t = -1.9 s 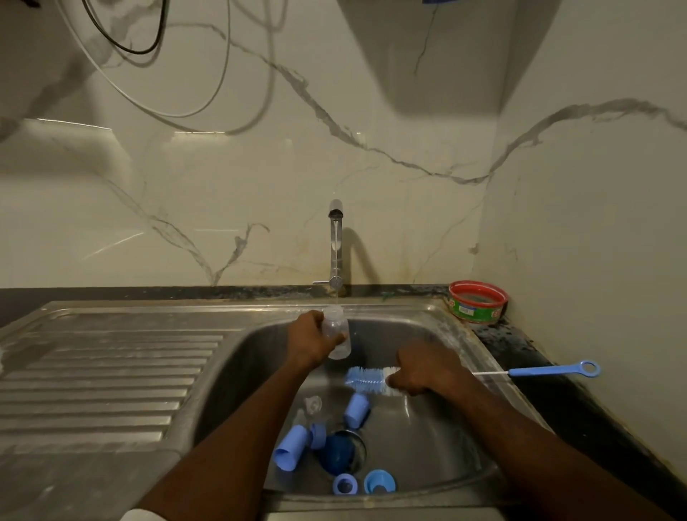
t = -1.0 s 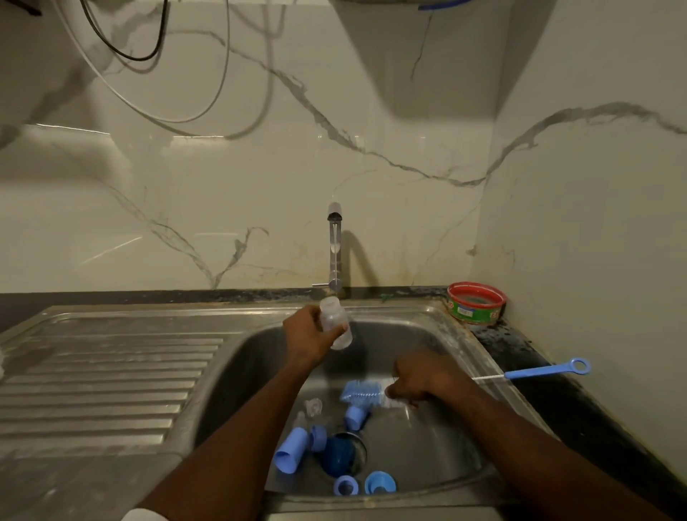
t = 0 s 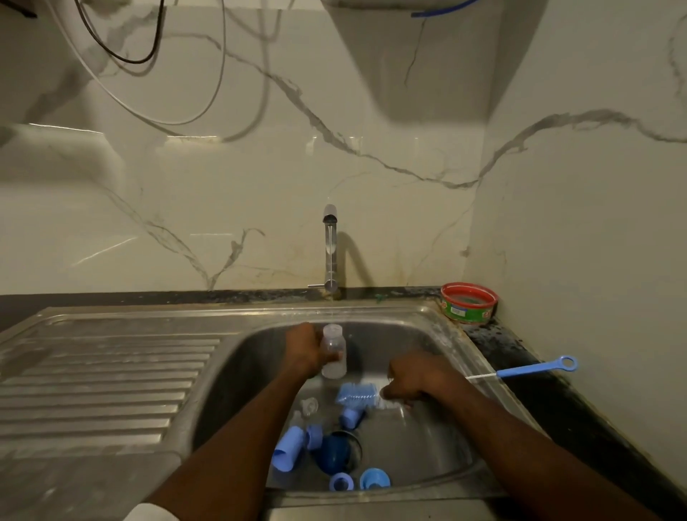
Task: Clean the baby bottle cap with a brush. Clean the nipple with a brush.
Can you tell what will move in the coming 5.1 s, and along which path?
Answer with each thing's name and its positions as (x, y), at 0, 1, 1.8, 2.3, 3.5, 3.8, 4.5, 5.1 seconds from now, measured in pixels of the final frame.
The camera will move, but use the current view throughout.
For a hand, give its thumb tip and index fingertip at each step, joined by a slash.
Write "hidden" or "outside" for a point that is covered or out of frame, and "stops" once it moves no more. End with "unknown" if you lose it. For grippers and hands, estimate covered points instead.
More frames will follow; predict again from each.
blue and white bottle brush: (465, 378) (466, 378) (469, 370) (472, 362) (463, 373) (431, 347) (204, 312) (211, 328)
small clear baby bottle: (334, 351) (335, 335) (331, 343) (321, 326) (311, 365) (250, 330) (11, 315) (6, 332)
left hand: (339, 345)/(328, 334) (337, 340)/(327, 323) (345, 344)/(321, 319) (332, 331)/(310, 310) (319, 364)/(301, 335) (268, 326)/(247, 295) (42, 310)/(7, 285) (36, 330)/(5, 302)
right hand: (386, 389)/(406, 398) (387, 388)/(408, 396) (396, 376)/(400, 366) (384, 348)/(396, 337) (372, 356)/(386, 350) (336, 320)/(355, 320) (127, 312)/(134, 308) (130, 326)/(143, 320)

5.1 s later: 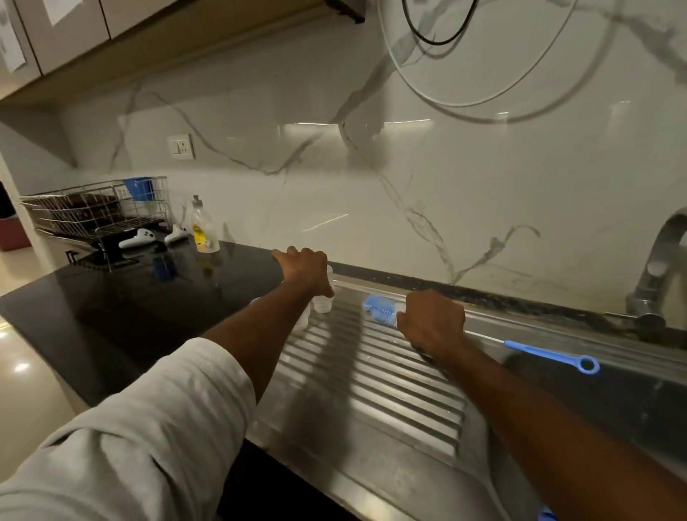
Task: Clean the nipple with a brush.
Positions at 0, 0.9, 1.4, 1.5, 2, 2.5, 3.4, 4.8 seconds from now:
blue and white bottle brush: (479, 335) (500, 337) (490, 341) (493, 338) (487, 331) (492, 334) (520, 349) outside
small clear baby bottle: (323, 293) (343, 288) (344, 290) (339, 277) (323, 289) stops
left hand: (333, 295)/(316, 267) (342, 272)/(328, 255) (359, 288)/(361, 254) (356, 276)/(348, 246) (332, 287)/(316, 260) (331, 291)/(317, 265) (373, 267)/(351, 241) (594, 456)/(595, 430)
right hand: (403, 311)/(411, 307) (417, 314)/(430, 305) (410, 315)/(422, 308) (411, 311)/(424, 305) (403, 304)/(415, 296) (407, 308)/(421, 299) (434, 318)/(445, 310) outside

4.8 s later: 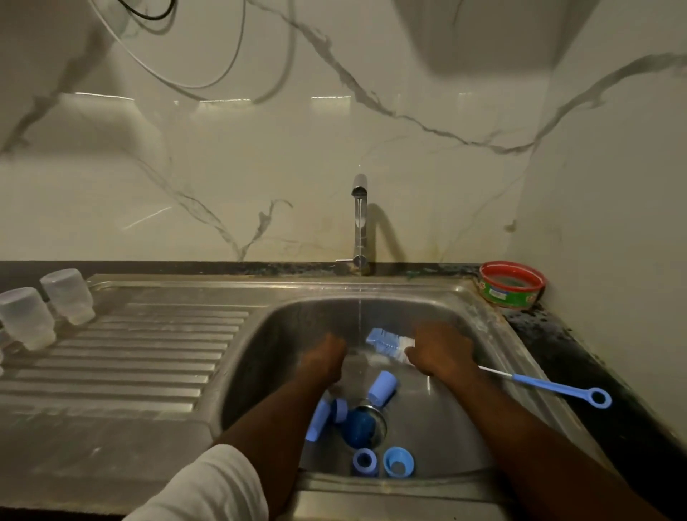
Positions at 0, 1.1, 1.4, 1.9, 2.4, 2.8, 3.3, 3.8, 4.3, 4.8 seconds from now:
blue and white bottle brush: (488, 370) (488, 370) (488, 367) (487, 358) (477, 352) (463, 350) (471, 350) (470, 349) (397, 290) (396, 293)
clear silicone bottle nipple: hidden (363, 307) (362, 306) (362, 312) (350, 297) (358, 298) (360, 296) (365, 289) (368, 293) (372, 300)
left hand: (338, 366)/(341, 348) (355, 293)/(367, 311) (370, 311)/(365, 304) (367, 315)/(368, 307) (358, 296)/(354, 288) (371, 304)/(354, 285) (367, 298)/(346, 284) (365, 291)/(367, 291) (366, 293)/(374, 292) (372, 303)/(379, 300)
right hand: (413, 346)/(418, 336) (407, 343)/(416, 329) (407, 340)/(417, 326) (410, 311)/(423, 302) (402, 305)/(413, 287) (398, 316)/(405, 294) (409, 307)/(419, 290) (401, 305)/(414, 282) (397, 311)/(411, 293) (401, 306)/(414, 295)

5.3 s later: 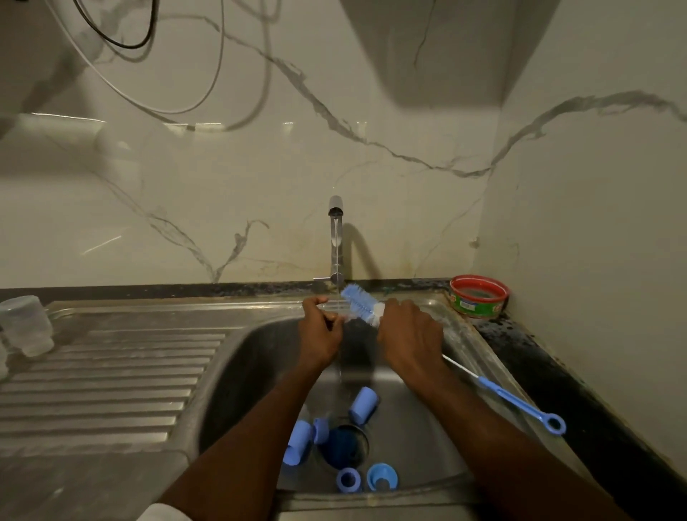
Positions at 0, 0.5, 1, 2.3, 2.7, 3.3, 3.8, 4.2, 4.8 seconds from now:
blue and white bottle brush: (453, 362) (450, 364) (447, 367) (440, 368) (439, 371) (447, 359) (441, 362) (433, 356) (435, 366)
clear silicone bottle nipple: (338, 309) (344, 316) (332, 315) (344, 325) (345, 325) (347, 320) (336, 316) (336, 316) (343, 320)
left hand: (340, 319)/(324, 298) (343, 320)/(330, 302) (336, 315)/(315, 301) (345, 323)/(352, 317) (346, 321)/(353, 315) (354, 320)/(347, 311) (347, 318)/(335, 309) (333, 309)/(335, 307) (338, 313)/(346, 307)
right hand: (381, 329)/(392, 309) (381, 331)/(393, 310) (376, 326)/(390, 304) (370, 331)/(378, 312) (369, 331)/(377, 310) (376, 326)/(385, 306) (374, 327)/(378, 311) (363, 321)/(366, 302) (366, 326)/(375, 308)

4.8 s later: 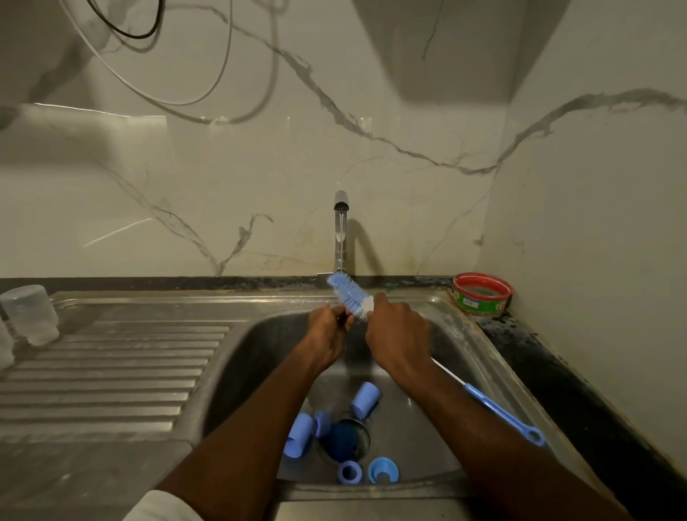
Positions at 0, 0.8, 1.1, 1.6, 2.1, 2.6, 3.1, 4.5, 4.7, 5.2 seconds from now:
blue and white bottle brush: (437, 362) (453, 357) (453, 370) (477, 356) (489, 357) (492, 347) (476, 334) (414, 342) (466, 327) (477, 353)
left hand: (341, 308)/(349, 302) (352, 315)/(338, 305) (346, 316)/(332, 302) (349, 311)/(345, 302) (348, 318)/(338, 298) (337, 322)/(337, 307) (343, 323)/(343, 309) (346, 323)/(350, 308) (346, 330)/(350, 313) (350, 328)/(353, 312)
right hand: (369, 321)/(378, 304) (383, 320)/(393, 306) (380, 330)/(390, 311) (395, 332)/(404, 310) (405, 317)/(411, 305) (405, 317)/(410, 304) (389, 322)/(393, 307) (383, 323)/(389, 338) (376, 340)/(383, 306) (383, 323)/(392, 340)

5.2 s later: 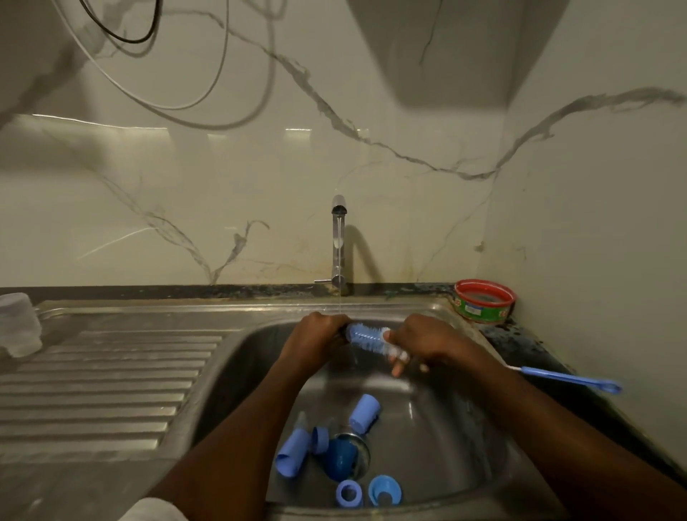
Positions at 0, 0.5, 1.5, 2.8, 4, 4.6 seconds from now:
blue and white bottle brush: (483, 361) (473, 363) (465, 322) (468, 324) (503, 353) (504, 358)
left hand: (350, 335)/(352, 320) (344, 332)/(345, 315) (342, 339)/(346, 324) (340, 331)/(342, 314) (336, 329)/(328, 313) (346, 321)/(340, 318)
right hand: (384, 330)/(394, 348) (383, 332)/(392, 343) (384, 342)/(385, 315) (384, 327)/(392, 316) (414, 331)/(423, 323) (410, 330)/(421, 322)

